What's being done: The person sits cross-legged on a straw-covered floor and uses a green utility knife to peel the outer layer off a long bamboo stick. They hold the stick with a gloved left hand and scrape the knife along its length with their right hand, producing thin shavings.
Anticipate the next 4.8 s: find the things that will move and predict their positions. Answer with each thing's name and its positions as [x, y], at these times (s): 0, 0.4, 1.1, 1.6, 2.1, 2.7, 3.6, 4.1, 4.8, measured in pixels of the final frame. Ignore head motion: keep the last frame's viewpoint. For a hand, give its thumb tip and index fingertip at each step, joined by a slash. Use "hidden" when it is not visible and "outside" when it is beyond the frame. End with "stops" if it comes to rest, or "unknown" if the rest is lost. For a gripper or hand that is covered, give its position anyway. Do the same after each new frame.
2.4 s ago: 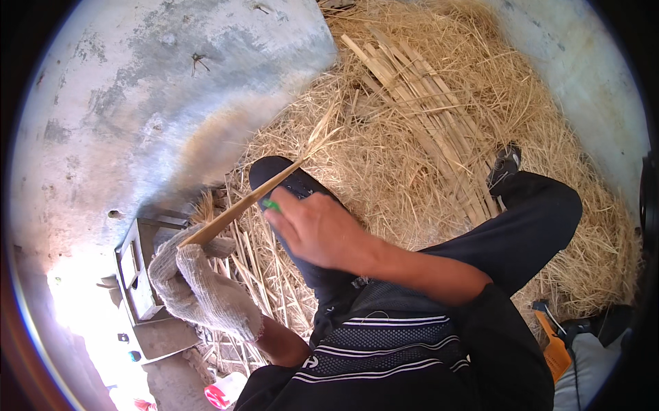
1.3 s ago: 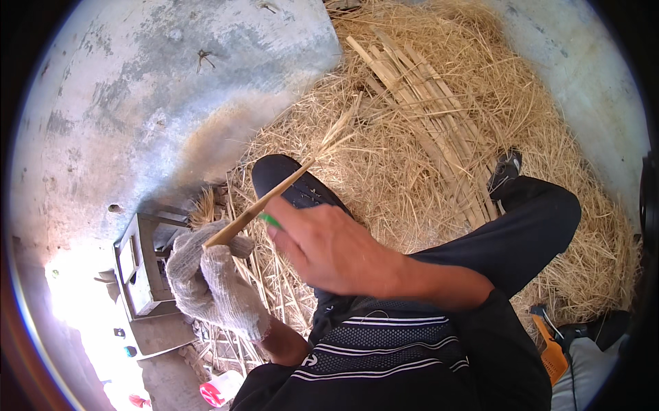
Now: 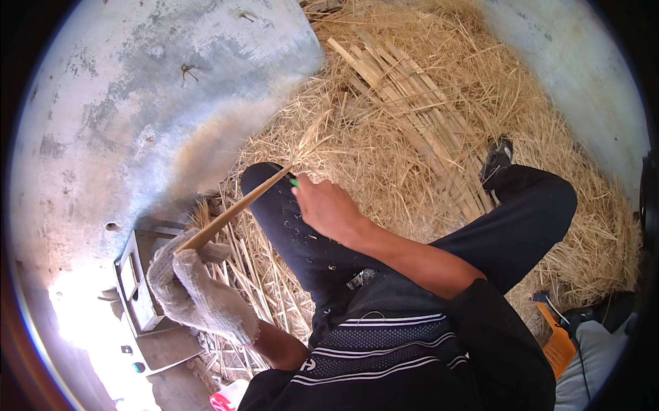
long bamboo stick: [257, 192] [255, 193] [251, 202] [262, 195] [251, 196] [229, 189] [194, 173] [237, 206] [238, 190]
green utility knife: [293, 182] [293, 184] [261, 212] [270, 193] [266, 200] [304, 170] [280, 175] [259, 250] hidden
left hand: [178, 250]/[186, 246] [179, 252]/[184, 246] [181, 254]/[187, 248] [192, 246]/[196, 245] [178, 249]/[185, 245] [166, 226]/[174, 227] [145, 174]/[153, 167] [195, 252]/[192, 234] [174, 229]/[176, 218]
right hand: [294, 193]/[304, 189] [296, 193]/[306, 190] [273, 212]/[285, 205] [274, 202]/[285, 192] [271, 208]/[279, 197] [296, 174]/[307, 173] [278, 188]/[278, 187] [262, 264]/[273, 253] [343, 200]/[347, 201]

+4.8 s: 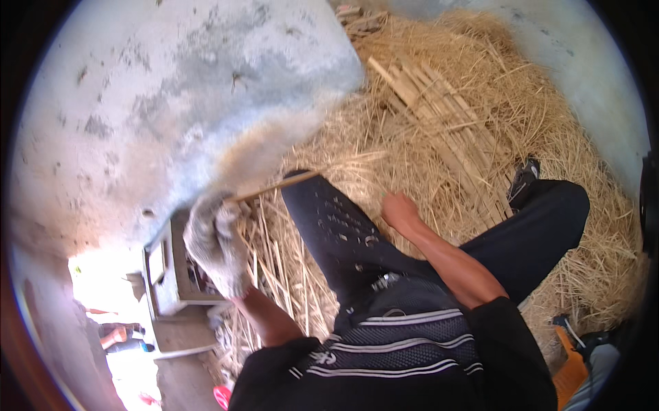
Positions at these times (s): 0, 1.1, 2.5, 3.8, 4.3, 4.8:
long bamboo stick: [285, 183] [296, 187] [297, 180] [311, 176] [302, 181] [294, 185]
green utility knife: hidden [320, 198] [328, 190] [350, 180] [344, 182] [336, 183]
left hand: [227, 207]/[228, 201] [239, 212]/[237, 207] [226, 209]/[224, 205] [243, 208]/[240, 207] [234, 209]/[234, 203] [227, 220]/[228, 217]
right hand: [375, 210]/[379, 211] [312, 213]/[327, 214] [327, 197]/[337, 196] [343, 188]/[352, 188] [341, 191]/[348, 193] [333, 192]/[341, 196]

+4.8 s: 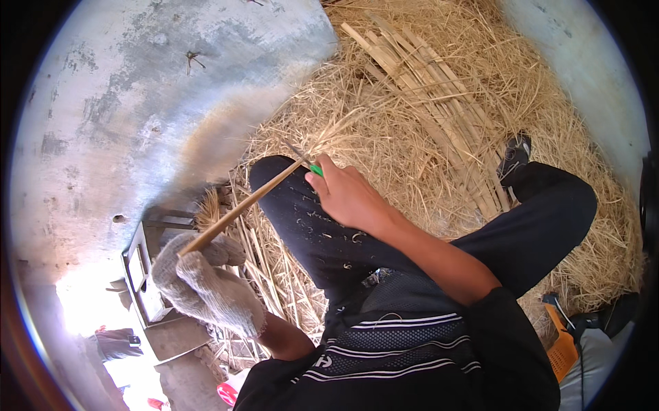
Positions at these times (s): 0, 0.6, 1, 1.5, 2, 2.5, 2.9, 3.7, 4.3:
long bamboo stick: [263, 191] [260, 199] [285, 199] [285, 199] [263, 189] [280, 199] [285, 189] [269, 189] [277, 179]
green utility knife: [315, 169] [277, 236] [279, 256] [289, 224] [339, 188] [290, 217] [297, 235] [287, 204] [280, 199]
left hand: [183, 258]/[185, 245] [204, 258]/[196, 233] [229, 269]/[218, 244] [220, 262]/[215, 232] [191, 254]/[193, 221] [233, 261]/[216, 237] [244, 251]/[222, 231] [199, 237]/[194, 217] [191, 234]/[189, 230]
right hand: [311, 181]/[321, 182] [277, 248]/[296, 240] [289, 271]/[307, 262] [302, 225]/[318, 223] [339, 202]/[352, 201] [320, 224]/[329, 216] [296, 251]/[316, 242] [290, 218]/[306, 215] [284, 206]/[301, 203]

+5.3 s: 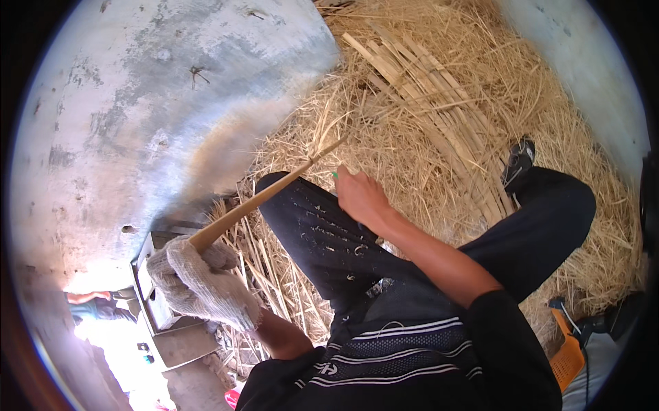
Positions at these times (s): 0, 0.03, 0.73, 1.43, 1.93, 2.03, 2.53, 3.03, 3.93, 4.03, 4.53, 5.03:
long bamboo stick: [270, 191] [269, 188] [261, 204] [278, 215] [288, 215] [287, 209] [284, 216] [291, 217] [276, 210] [274, 211] [281, 214] [278, 209]
green utility knife: [335, 175] [328, 174] [300, 184] [271, 250] [303, 211] [309, 205] [276, 257] [303, 221] [312, 198] [292, 211] [289, 219] [325, 188]
left hand: [168, 238]/[188, 248] [168, 237]/[190, 248] [165, 256]/[187, 269] [187, 267]/[216, 275] [206, 264]/[224, 277] [195, 265]/[219, 278] [208, 268]/[219, 273] [234, 271]/[233, 271] [196, 249]/[210, 257] [192, 250]/[208, 266] [211, 259]/[218, 267] [197, 248]/[212, 261]
right hand: [330, 178]/[340, 174] [327, 180]/[337, 176] [295, 191]/[305, 186] [287, 267]/[292, 256] [319, 226]/[322, 215] [316, 220]/[321, 214] [302, 251]/[310, 246] [317, 228]/[320, 222] [317, 206]/[326, 204] [307, 217]/[316, 213] [301, 221]/[313, 215] [325, 199]/[331, 199]

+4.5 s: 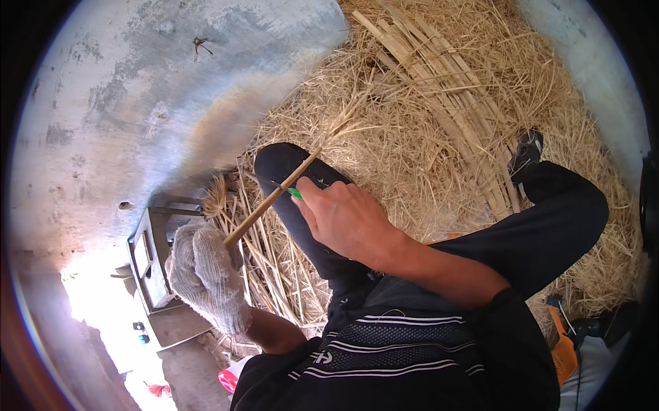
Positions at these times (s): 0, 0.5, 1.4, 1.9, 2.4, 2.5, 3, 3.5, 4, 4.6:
green utility knife: [293, 192] [333, 161] [345, 157] [341, 157] [315, 178] [296, 200] [338, 163] [306, 189] [302, 189] [312, 182]
left hand: [206, 231]/[214, 240] [192, 219]/[208, 233] [202, 219]/[216, 237] [207, 221]/[221, 232] [214, 231]/[221, 236] [207, 232]/[216, 236] [210, 228]/[220, 236] [226, 231]/[218, 236] [216, 241]/[200, 230] [223, 279]/[222, 249]
right hand: [306, 194]/[319, 189] [332, 173]/[339, 174] [339, 162]/[345, 153] [335, 166]/[344, 163] [320, 188]/[330, 184] [308, 198]/[319, 192] [335, 170]/[344, 168] [310, 199]/[321, 188] [302, 202]/[315, 194] [318, 190]/[326, 185]

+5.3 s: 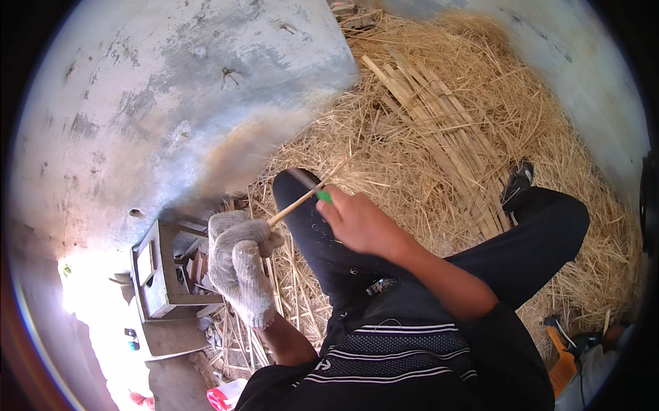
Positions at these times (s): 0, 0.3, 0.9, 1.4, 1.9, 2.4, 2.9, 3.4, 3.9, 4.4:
long bamboo stick: [307, 195] [307, 199] [303, 198] [303, 191] [303, 194] [325, 180] [290, 182] [293, 184] [300, 191] [295, 190]
green utility knife: [322, 195] [303, 244] [321, 205] [335, 192] [334, 193] [358, 179] [332, 176] [328, 176] [340, 195] [291, 222]
left hand: [248, 242]/[257, 229] [277, 239]/[246, 237] [270, 233]/[246, 232] [257, 223]/[237, 221] [255, 226]/[236, 222] [268, 200]/[255, 206] [215, 213]/[213, 224] [213, 221]/[214, 238] [235, 227]/[230, 236] [229, 228]/[220, 240]
right hand: [324, 206]/[334, 205] [306, 259]/[321, 252] [329, 217]/[339, 214] [336, 199]/[345, 198] [343, 202]/[348, 199] [349, 183]/[353, 194] [326, 182]/[332, 183] [325, 189]/[328, 186] [338, 211]/[345, 208] [300, 237]/[307, 230]

